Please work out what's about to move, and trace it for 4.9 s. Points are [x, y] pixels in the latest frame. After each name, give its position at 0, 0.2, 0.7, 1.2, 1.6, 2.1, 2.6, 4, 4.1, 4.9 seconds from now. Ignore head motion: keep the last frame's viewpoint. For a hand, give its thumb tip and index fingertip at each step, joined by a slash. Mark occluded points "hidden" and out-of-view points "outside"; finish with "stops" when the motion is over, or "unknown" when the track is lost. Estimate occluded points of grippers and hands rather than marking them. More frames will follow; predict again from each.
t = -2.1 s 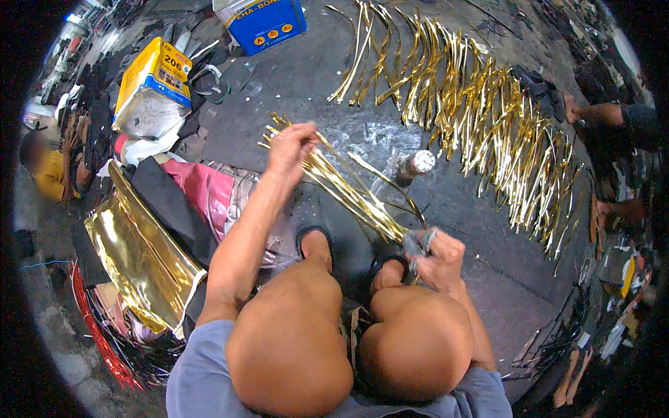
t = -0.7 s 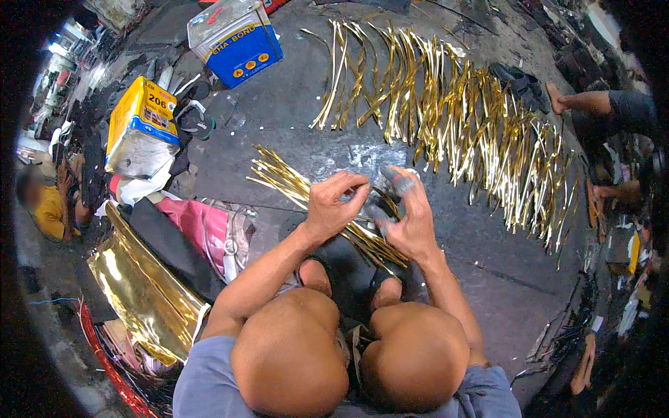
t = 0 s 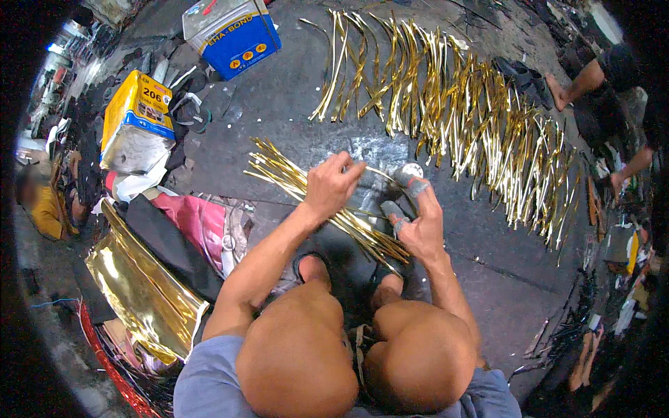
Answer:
gold foil strip: [395, 182] [395, 199] [390, 204] [389, 216] [370, 212] [334, 225] hidden hidden hidden hidden
gold foil strip: [333, 69] [333, 69] [333, 69] [333, 69] [333, 69] [333, 69] [333, 69] [394, 185] [369, 157] [370, 182]
gold foil strip: [343, 66] [343, 66] [343, 66] [343, 66] [343, 66] [343, 66] [343, 66] [436, 241] [427, 234] [475, 272]
left hand: [354, 177]/[359, 170] [362, 189]/[371, 179] [368, 187]/[366, 179] [362, 190]/[366, 186] [336, 171]/[337, 170] [249, 150]/[249, 153] [307, 118]/[301, 113] [339, 153]/[339, 142] [286, 120]/[285, 110] [350, 164]/[347, 156]
right hand: [393, 211]/[402, 176] [377, 211]/[383, 170] [377, 212]/[383, 190] [374, 211]/[384, 196] [379, 232]/[386, 219] [406, 290]/[411, 279] [402, 280]/[405, 270] [528, 255]/[519, 240] [535, 267]/[526, 260] [373, 205]/[378, 176]

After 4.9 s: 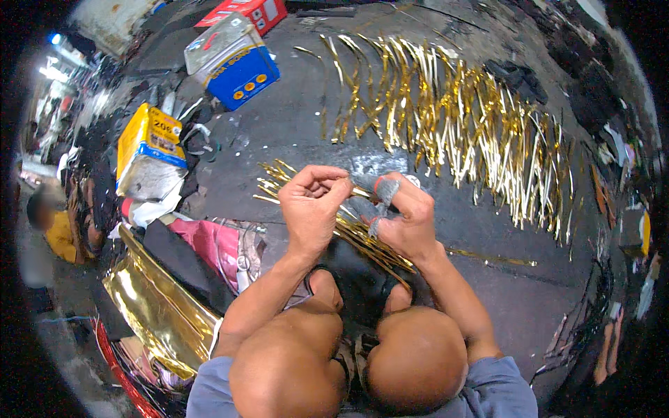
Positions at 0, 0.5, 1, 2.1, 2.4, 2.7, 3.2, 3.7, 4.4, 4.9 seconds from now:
gold foil strip: [366, 194] [341, 172] [348, 208] hidden hidden hidden hidden hidden hidden hidden
gold foil strip: [460, 253] [460, 253] [460, 253] [460, 253] [467, 244] [457, 257] [392, 242] [345, 220] [310, 221] hidden
left hand: [346, 180]/[343, 173] [334, 182]/[334, 163] [288, 164]/[292, 159] [408, 238]/[415, 224] [410, 235]/[412, 231] [411, 233]/[415, 232] [366, 215]/[365, 209] [359, 210]/[361, 206] [277, 174]/[277, 174] [300, 143]/[288, 139]
right hand: [371, 215]/[373, 189] [366, 213]/[365, 182] [383, 253]/[384, 230] [439, 251]/[445, 237] [433, 247]/[439, 229] [427, 239]/[433, 218] [382, 235]/[380, 218] [374, 230]/[376, 214] [406, 278]/[407, 267] [414, 291]/[414, 282]

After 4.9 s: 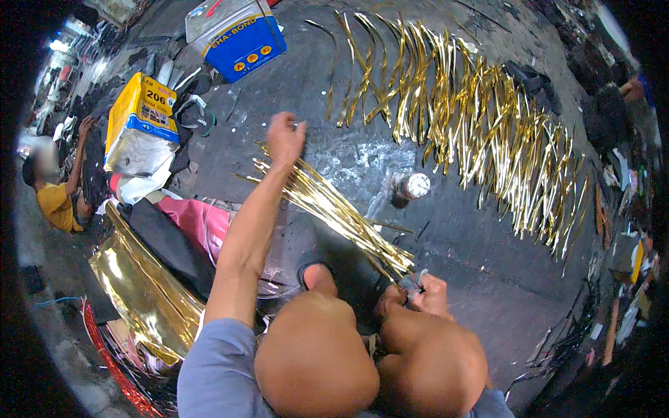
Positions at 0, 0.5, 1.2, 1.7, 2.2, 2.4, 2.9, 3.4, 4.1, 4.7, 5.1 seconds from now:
gold foil strip: [334, 59] [336, 56] [344, 202] [373, 216] [362, 222] [340, 215] hidden hidden hidden hidden hidden
gold foil strip: hidden [354, 69] [354, 69] [354, 69] [354, 69] [354, 69] [354, 69] [354, 66] [395, 124] [388, 208] [370, 214]
left hand: [302, 124]/[289, 118] [334, 115]/[329, 111] [320, 200]/[322, 191] [350, 207]/[351, 197] [323, 189]/[323, 188] [273, 155]/[274, 158] [256, 147]/[245, 140] [347, 127]/[350, 124] [374, 98]/[372, 86] [358, 191]/[358, 184] [322, 174]/[324, 171]
right hand: [407, 292]/[408, 283] [432, 274]/[441, 253] [346, 225]/[355, 196] [366, 229]/[373, 213] [373, 245]/[380, 234] [395, 267]/[400, 257] [416, 292]/[419, 283] [430, 285]/[433, 276] [394, 202]/[423, 159] [370, 218]/[384, 205] [366, 230]/[377, 215]

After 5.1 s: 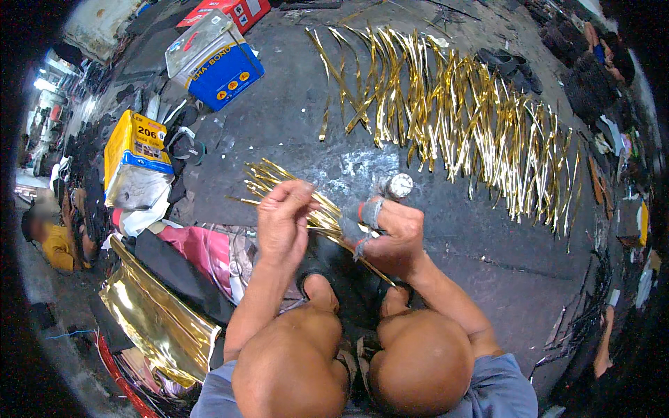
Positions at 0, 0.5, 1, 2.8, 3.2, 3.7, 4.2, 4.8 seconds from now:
gold foil strip: [337, 215] [332, 234] hidden hidden hidden hidden hidden hidden
gold foil strip: hidden hidden hidden [216, 161] [369, 208] [349, 209] [338, 217] [330, 257]
gold foil strip: hidden hidden hidden [440, 281] [449, 293] stops
left hand: [303, 187]/[305, 184] [237, 176]/[238, 182] [337, 148]/[332, 138] [166, 149]/[170, 145] [353, 197]/[349, 183] [330, 197]/[327, 190] [304, 189]/[304, 182] [232, 188]/[233, 194]
right hand: [351, 234]/[359, 219] [410, 290]/[413, 279] [404, 293]/[409, 281] [541, 237]/[541, 236] [446, 238]/[469, 201] [345, 228]/[359, 209] [358, 242]/[357, 220] [424, 312]/[423, 301]

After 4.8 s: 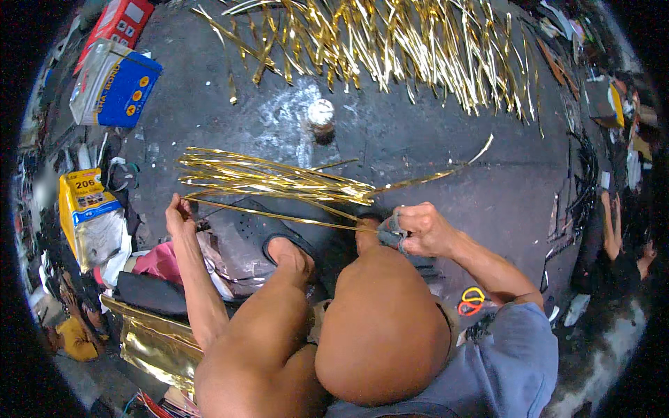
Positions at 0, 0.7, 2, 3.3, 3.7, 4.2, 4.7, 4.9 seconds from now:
gold foil strip: [434, 176] [434, 188] [365, 182] hidden hidden hidden hidden hidden
gold foil strip: hidden hidden hidden hidden [311, 29] outside [317, 92] [319, 107]
left hand: [174, 191]/[177, 195] [290, 185]/[291, 172] [285, 170]/[285, 164] [280, 82]/[271, 69] [321, 68]/[320, 54] outside [188, 167]/[181, 158] [189, 166]/[186, 156]
right hand: [398, 241]/[392, 229] [391, 180]/[395, 168] [305, 182]/[303, 171] [379, 223]/[382, 211] [397, 206]/[400, 195] [380, 113]/[404, 78] [233, 178]/[216, 160] [232, 181]/[223, 163]

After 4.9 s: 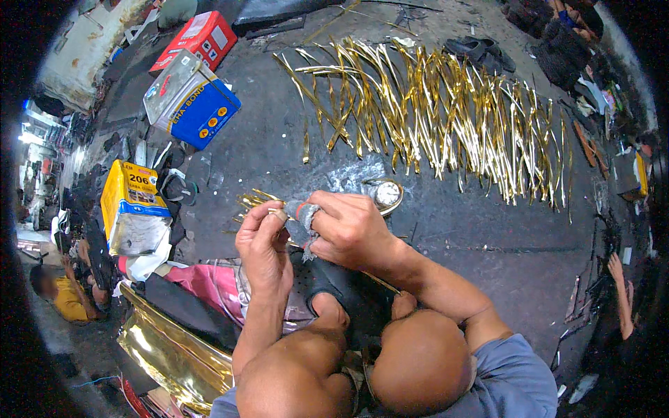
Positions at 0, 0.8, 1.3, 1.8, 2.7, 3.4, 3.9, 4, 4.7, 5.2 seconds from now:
gold foil strip: [398, 193] [308, 245] hidden hidden hidden hidden hidden hidden hidden hidden
gold foil strip: hidden hidden hidden [353, 75] [414, 225] [376, 236] [363, 240] [359, 240] [336, 258] hidden
left hand: [276, 213]/[274, 203] [206, 210]/[208, 213] [253, 194]/[243, 196] [366, 80]/[353, 77] [381, 205]/[385, 201] [357, 226]/[354, 223] [346, 226]/[347, 223] [333, 221]/[335, 219] [246, 208]/[245, 212] [319, 102]/[312, 98]
right hand: [314, 237]/[313, 221] [395, 287]/[387, 270] [414, 297]/[413, 285] [437, 284]/[438, 273] [474, 235]/[482, 217] [374, 245]/[371, 231] [371, 248]/[370, 236] [375, 254]/[374, 244] [423, 299]/[421, 291] [427, 291]/[426, 277]

